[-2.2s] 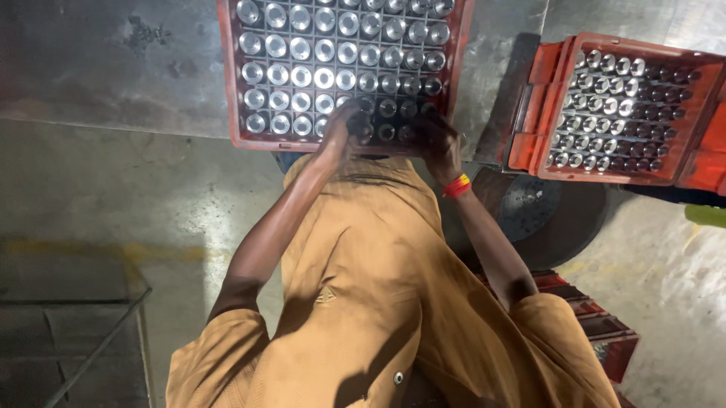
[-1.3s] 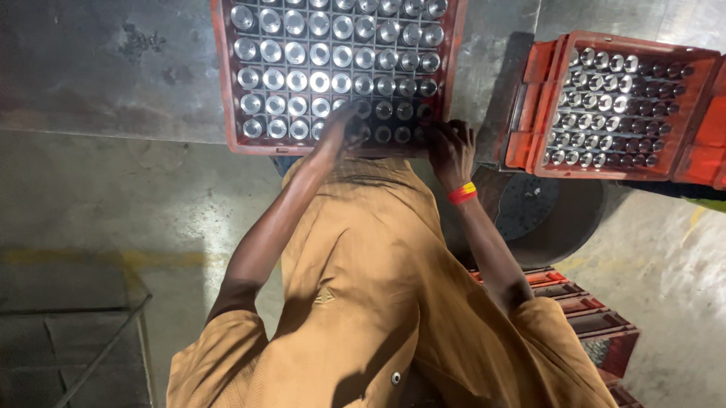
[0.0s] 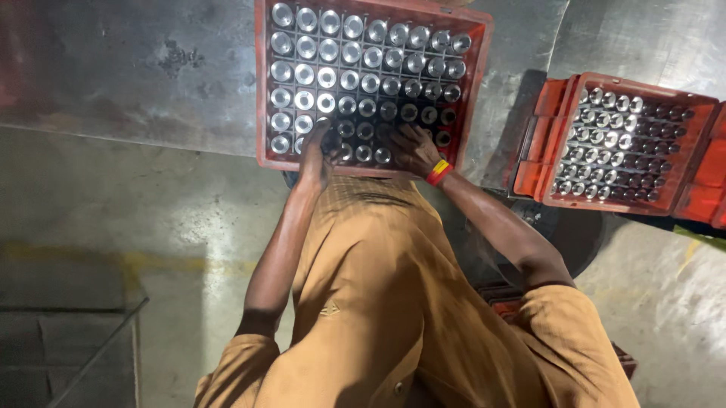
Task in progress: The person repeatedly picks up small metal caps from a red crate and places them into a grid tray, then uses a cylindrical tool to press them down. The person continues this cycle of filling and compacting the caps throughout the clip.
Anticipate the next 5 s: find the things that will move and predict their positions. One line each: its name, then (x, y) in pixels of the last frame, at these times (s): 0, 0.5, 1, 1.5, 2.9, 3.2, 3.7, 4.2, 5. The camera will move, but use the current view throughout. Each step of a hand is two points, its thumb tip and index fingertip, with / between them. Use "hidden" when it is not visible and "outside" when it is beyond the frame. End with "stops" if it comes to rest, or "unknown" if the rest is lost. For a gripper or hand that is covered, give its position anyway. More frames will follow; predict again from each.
pale cylindrical bottle tool: hidden hidden outside outside (479, 65) (464, 120) (468, 141) (451, 159) (456, 159)
left hand: (325, 125)/(330, 123) (322, 118)/(342, 115) (301, 93)/(272, 76) (303, 77)/(295, 87) (272, 71)/(263, 81) (271, 60)/(255, 67) (275, 83)/(252, 75) (273, 100)/(245, 84) (273, 107)/(240, 92)
right hand: (396, 154)/(384, 138) (391, 143)/(389, 123) (387, 12)/(386, 8) outside (505, 68)/(478, 52) (490, 118)/(479, 94) (470, 142)/(508, 121) (440, 163)/(460, 148) (444, 166)/(457, 154)

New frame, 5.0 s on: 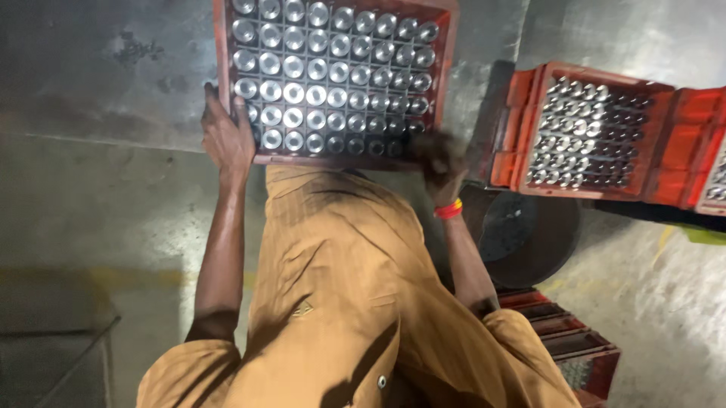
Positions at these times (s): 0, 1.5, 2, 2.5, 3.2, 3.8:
pale cylindrical bottle tool: (431, 147) (453, 88) (434, 67) (440, 77) (459, 37) (445, 19)
right hand: (421, 156)/(432, 143) (450, 93)/(477, 74) (418, 68)/(430, 45) (430, 72)/(449, 43) (457, 38)/(491, 17) (443, 20)/outside

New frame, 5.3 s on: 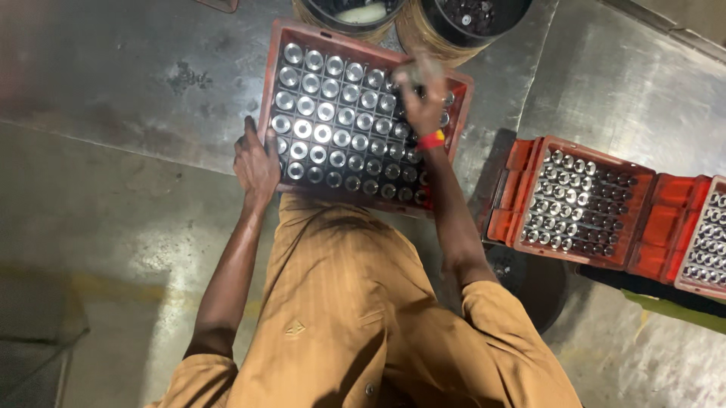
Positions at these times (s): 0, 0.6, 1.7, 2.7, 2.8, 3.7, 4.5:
pale cylindrical bottle tool: (415, 75) (407, 97) (407, 97) (420, 147) (409, 146) (389, 186) (379, 168)
right hand: (407, 72)/(423, 46) (394, 98)/(409, 72) (395, 99)/(407, 77) (417, 149)/(441, 131) (406, 151)/(428, 134) (380, 189)/(392, 175) (370, 175)/(386, 160)

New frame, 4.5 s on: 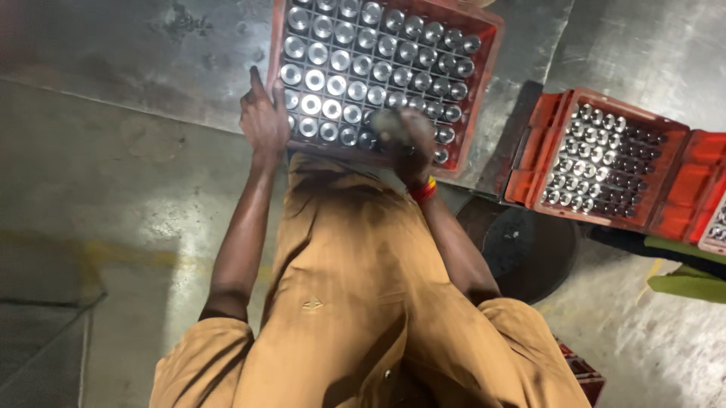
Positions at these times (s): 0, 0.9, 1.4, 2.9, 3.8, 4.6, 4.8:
red crate of metal cylinders: (379, 77) (385, 73) (386, 73) (389, 70) (388, 67) (389, 70) (396, 73)
pale cylindrical bottle tool: (394, 125) (386, 97) (403, 84) outside (431, 25) outside outside
left hand: (280, 83)/(251, 68) (284, 82)/(254, 67) (286, 83)/(257, 69) (289, 83)/(260, 71) (289, 82)/(261, 70) (296, 82)/(270, 68) (304, 86)/(276, 63)
right hand: (384, 133)/(401, 116) (379, 106)/(400, 85) (394, 85)/(409, 61) outside (423, 24)/outside outside outside

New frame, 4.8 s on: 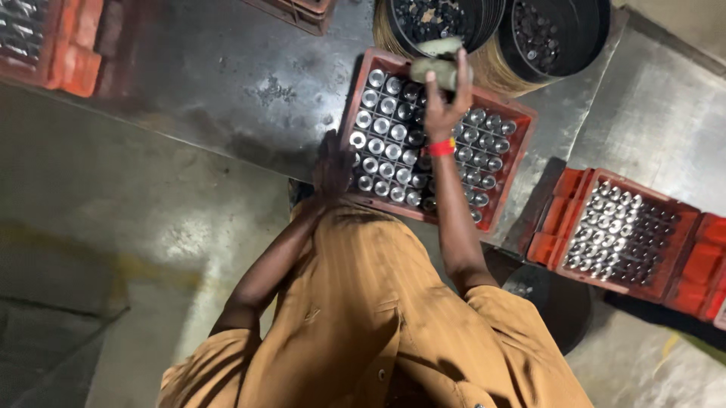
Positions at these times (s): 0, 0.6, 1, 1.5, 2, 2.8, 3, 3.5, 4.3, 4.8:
pale cylindrical bottle tool: (437, 73) (429, 104) (397, 130) (409, 139) (408, 154) (398, 173) (375, 186) (396, 167) (376, 156) (384, 129)
left hand: (355, 147)/(333, 126) (365, 122)/(348, 105) (358, 118)/(345, 109) (356, 121)/(344, 123) (353, 116)/(344, 120) (352, 119)/(346, 117) (349, 128)/(352, 107) (348, 130)/(350, 106) (337, 137)/(335, 135) (341, 138)/(339, 133)
right hand: (430, 63)/(460, 40) (420, 99)/(448, 84) (384, 125)/(393, 113) (402, 139)/(425, 124) (401, 156)/(419, 139) (388, 175)/(402, 162) (360, 192)/(365, 178) (391, 175)/(413, 164) (370, 163)/(381, 151) (370, 132)/(372, 125)

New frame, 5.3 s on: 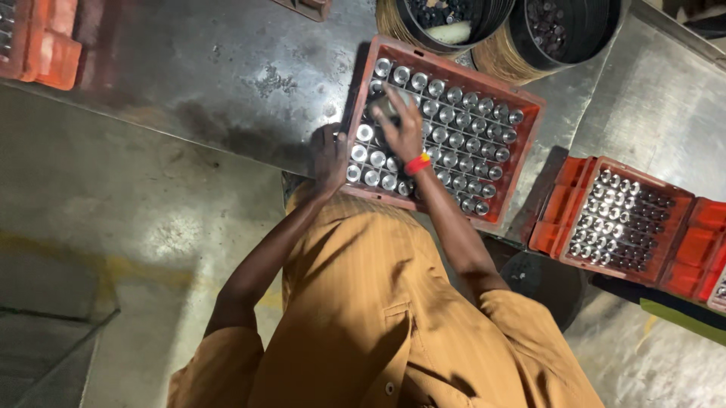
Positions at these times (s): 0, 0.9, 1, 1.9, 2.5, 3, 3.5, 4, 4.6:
red crate of metal cylinders: (438, 135) (438, 133) (436, 133) (430, 146) (410, 151) (409, 147) (416, 145) (428, 146) (424, 140)
pale cylindrical bottle tool: (391, 105) (411, 55) (407, 53) (421, 137) (575, 24) (523, 35) stops
left hand: (346, 133)/(340, 123) (345, 131)/(340, 122) (345, 131)/(342, 122) (340, 141)/(326, 128) (317, 141)/(308, 129) (304, 145)/(288, 132) (355, 97)/(351, 73) (380, 81)/(371, 47) (376, 75)/(362, 38)
right hand: (377, 107)/(387, 81) (398, 42)/(412, 13) (403, 41)/(424, 14) (405, 141)/(420, 124) (541, 21)/(585, 1) (508, 92)/(514, 80) (403, 135)/(409, 119) (383, 80)/(392, 62) (378, 69)/(388, 59)

